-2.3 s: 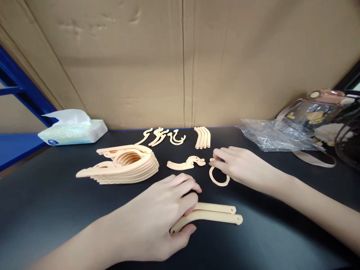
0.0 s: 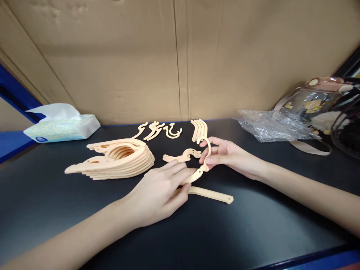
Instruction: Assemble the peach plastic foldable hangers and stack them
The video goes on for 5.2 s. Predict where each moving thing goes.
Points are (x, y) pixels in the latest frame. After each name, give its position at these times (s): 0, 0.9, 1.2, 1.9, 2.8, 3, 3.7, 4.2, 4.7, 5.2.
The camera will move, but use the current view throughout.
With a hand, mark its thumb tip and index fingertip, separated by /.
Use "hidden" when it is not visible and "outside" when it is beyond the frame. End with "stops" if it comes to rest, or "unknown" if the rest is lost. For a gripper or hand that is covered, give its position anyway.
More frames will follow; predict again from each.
peach plastic hanger hook: (209, 149) (207, 150) (207, 148) (208, 148) (210, 147) (210, 147) (210, 149) (199, 144) (190, 144) (191, 150)
peach plastic long hanger arm: (190, 178) (194, 174) (195, 172) (194, 172) (195, 177) (195, 176) (195, 177) (185, 181) (172, 189) (167, 198)
peach plastic long hanger arm: (206, 193) (206, 193) (206, 193) (206, 193) (206, 193) (206, 193) (206, 193) (206, 193) (194, 196) (206, 180)
left hand: (187, 184)/(197, 180) (190, 180)/(199, 172) (187, 178)/(198, 170) (184, 178)/(197, 170) (187, 184)/(198, 173) (187, 184)/(197, 174) (187, 184)/(196, 175) (185, 186)/(195, 177) (191, 175)/(192, 173) (193, 172)/(195, 180)
right hand: (204, 161)/(199, 147) (206, 163)/(196, 141) (206, 162)/(196, 135) (205, 161)/(196, 138) (205, 159)/(196, 138) (205, 160)/(196, 141) (206, 158)/(195, 143) (201, 166)/(194, 155) (200, 195)/(198, 193) (202, 194)/(208, 182)

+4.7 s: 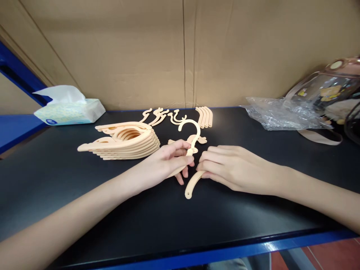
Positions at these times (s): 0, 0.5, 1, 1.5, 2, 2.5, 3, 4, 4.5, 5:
peach plastic hanger hook: (196, 127) (197, 133) (201, 139) (202, 140) (203, 138) (202, 138) (201, 141) (204, 141) (209, 143) (211, 151)
peach plastic long hanger arm: (177, 170) (172, 177) (171, 181) (171, 183) (172, 183) (172, 183) (171, 183) (174, 182) (135, 175) (139, 171)
peach plastic long hanger arm: (198, 176) (210, 162) (209, 163) (209, 161) (209, 161) (207, 166) (208, 165) (214, 168) (215, 170) (221, 167)
left hand: (196, 157)/(197, 155) (198, 154)/(199, 162) (200, 156)/(207, 158) (201, 162)/(209, 162) (202, 163)/(208, 162) (201, 163)/(207, 160) (201, 163)/(208, 163) (201, 163)/(206, 172) (201, 174)/(192, 176) (203, 181)/(194, 176)
right hand: (204, 175)/(202, 175) (206, 174)/(212, 165) (205, 169)/(217, 164) (204, 168)/(218, 161) (203, 167)/(218, 160) (204, 172)/(216, 165) (204, 170)/(219, 164) (205, 175)/(224, 173) (206, 176)/(228, 175) (211, 182)/(227, 161)

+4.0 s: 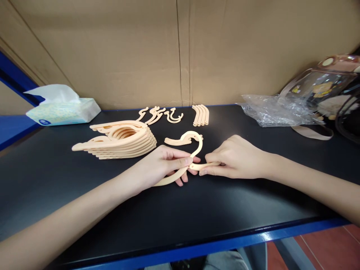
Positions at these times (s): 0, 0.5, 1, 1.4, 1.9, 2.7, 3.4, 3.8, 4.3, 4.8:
peach plastic hanger hook: (199, 139) (204, 141) (206, 148) (211, 154) (213, 155) (201, 143) (210, 127) (209, 135) (210, 130) (211, 125)
peach plastic long hanger arm: (170, 179) (130, 174) (135, 169) (142, 162) (145, 159) (141, 159) (204, 158) (210, 156) (207, 154) (205, 153)
peach plastic long hanger arm: (209, 165) (210, 166) (216, 163) (216, 164) (216, 163) (208, 148) (216, 127) (210, 131) (205, 129) (217, 119)
peach plastic short hanger end piece: (181, 142) (181, 142) (181, 142) (181, 142) (181, 142) (181, 142) (181, 142) (181, 142) (187, 140) (189, 145)
left hand: (196, 160)/(202, 169) (196, 171)/(188, 173) (199, 177)/(191, 173) (198, 183)/(198, 177) (195, 183)/(195, 182) (196, 171)/(192, 169) (193, 159)/(192, 156) (192, 158)/(195, 152) (182, 153)/(189, 147) (181, 151)/(184, 146)
right hand: (201, 171)/(220, 170) (201, 173)/(223, 172) (207, 178)/(222, 158) (206, 152)/(223, 151) (207, 147)/(221, 149) (205, 154)/(199, 150) (218, 132)/(215, 122) (218, 133)/(213, 135) (205, 160)/(209, 149) (211, 153)/(211, 154)

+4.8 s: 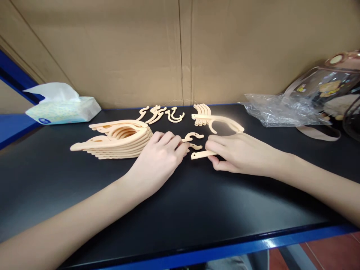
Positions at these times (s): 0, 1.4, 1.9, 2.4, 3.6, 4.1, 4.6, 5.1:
peach plastic hanger hook: (214, 124) (215, 123) (214, 125) (211, 130) (208, 138) (208, 136) stops
peach plastic long hanger arm: (219, 119) (220, 115) (219, 115) (215, 119) (212, 131) (212, 127) stops
peach plastic short hanger end piece: (191, 146) (188, 147) (191, 153) (187, 159) (186, 162) (186, 160) stops
left hand: (182, 152)/(185, 147) (190, 151)/(185, 153) (194, 159)/(186, 164) (195, 164)/(180, 163) (193, 164)/(179, 165) (193, 166)/(177, 167) stops
right hand: (213, 154)/(213, 155) (208, 151)/(207, 147) (207, 154)/(208, 151) (206, 157)/(206, 155) (203, 163)/(204, 165) (204, 162)/(204, 160) stops

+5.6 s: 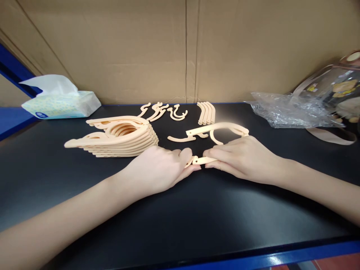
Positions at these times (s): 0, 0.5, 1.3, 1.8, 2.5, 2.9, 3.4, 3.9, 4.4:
peach plastic hanger hook: (213, 135) (214, 140) (212, 142) (211, 141) (210, 139) (214, 144) (212, 139) (213, 137) (210, 136)
peach plastic long hanger arm: (208, 160) (210, 160) (209, 165) (209, 166) (214, 167) (222, 166) (222, 169) (220, 169) (216, 173)
peach plastic long hanger arm: (218, 126) (218, 133) (217, 134) (216, 134) (208, 134) (212, 136) (210, 132) (211, 129) (212, 130)
peach plastic short hanger end piece: (189, 162) (190, 164) (187, 169) (186, 172) (185, 173) (185, 172) (186, 136) (200, 148) (211, 154)
left hand: (194, 165)/(178, 167) (194, 165)/(180, 165) (193, 168)/(175, 173) (192, 169)/(174, 177) (192, 174)/(183, 178) (192, 172)/(181, 178) (193, 173)/(198, 175) (192, 173)/(198, 176) (195, 179)/(209, 169)
right hand: (210, 164)/(207, 160) (208, 165)/(208, 167) (208, 168)/(210, 172) (208, 169)/(210, 171) (213, 158)/(215, 155) (219, 139)/(217, 144) (222, 137)/(214, 141) (224, 135)/(215, 138) (223, 135)/(220, 138)

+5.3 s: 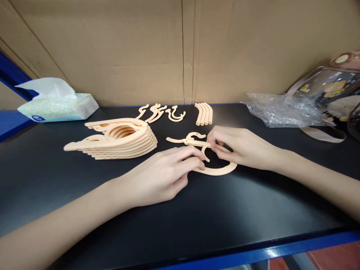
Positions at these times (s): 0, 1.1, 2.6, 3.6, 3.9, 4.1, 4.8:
peach plastic hanger hook: (204, 152) (203, 166) (188, 157) hidden hidden hidden hidden
peach plastic long hanger arm: (215, 172) (204, 197) (189, 138) (190, 136) stops
peach plastic long hanger arm: (205, 145) (215, 170) (195, 185) (196, 159) (197, 156) stops
peach plastic short hanger end piece: hidden (190, 167) (188, 144) hidden hidden hidden hidden
peach plastic short hanger end piece: (182, 140) (182, 140) (230, 153) (220, 142) (222, 147) stops
left hand: (185, 171)/(205, 173) (195, 171)/(182, 168) (177, 147)/(180, 150) (198, 164)/(189, 172) (198, 160)/(193, 166) (197, 161)/(196, 169) (197, 160)/(191, 169)
right hand: (217, 148)/(216, 151) (207, 186)/(202, 167) (230, 162)/(231, 161) (215, 148)/(229, 154) (215, 157)/(228, 160) (211, 155)/(227, 159) (210, 155)/(223, 159)

